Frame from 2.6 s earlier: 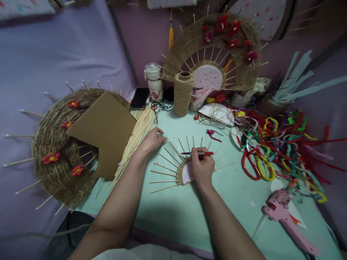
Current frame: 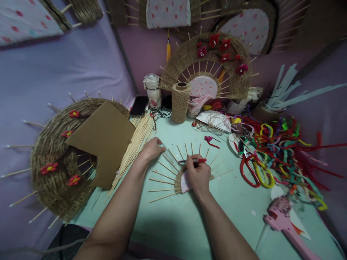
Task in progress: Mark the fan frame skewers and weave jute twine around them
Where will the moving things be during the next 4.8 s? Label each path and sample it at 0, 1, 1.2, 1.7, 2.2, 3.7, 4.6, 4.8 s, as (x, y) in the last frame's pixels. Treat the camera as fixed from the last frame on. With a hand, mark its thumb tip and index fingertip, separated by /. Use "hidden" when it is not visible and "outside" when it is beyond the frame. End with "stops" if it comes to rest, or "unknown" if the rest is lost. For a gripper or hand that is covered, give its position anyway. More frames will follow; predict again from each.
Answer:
red pen: (192, 161) (193, 161) (192, 161) (194, 161) (204, 159) (200, 160) stops
left hand: (164, 149)/(161, 144) (164, 148)/(161, 144) (164, 149)/(161, 144) (165, 148)/(161, 143) (168, 142)/(167, 138) (170, 144)/(168, 140) stops
right hand: (190, 156)/(190, 164) (190, 156)/(189, 164) (190, 155)/(189, 164) (191, 155)/(190, 163) (202, 154)/(200, 161) (197, 155)/(195, 163) stops

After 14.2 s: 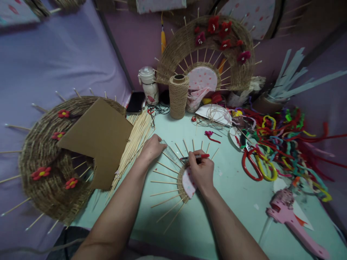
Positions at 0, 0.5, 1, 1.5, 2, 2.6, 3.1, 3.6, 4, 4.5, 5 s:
red pen: (195, 157) (196, 157) (203, 154) (203, 154) (203, 154) (200, 155) (199, 156) stops
left hand: (166, 144)/(161, 141) (166, 145)/(161, 141) (167, 140)/(164, 137) (168, 139)/(166, 136) (170, 140)/(167, 136) (167, 143)/(164, 139) stops
right hand: (191, 152)/(190, 160) (192, 152)/(192, 160) (200, 149)/(198, 157) (200, 148)/(199, 156) (199, 149)/(198, 157) (198, 150)/(196, 158) stops

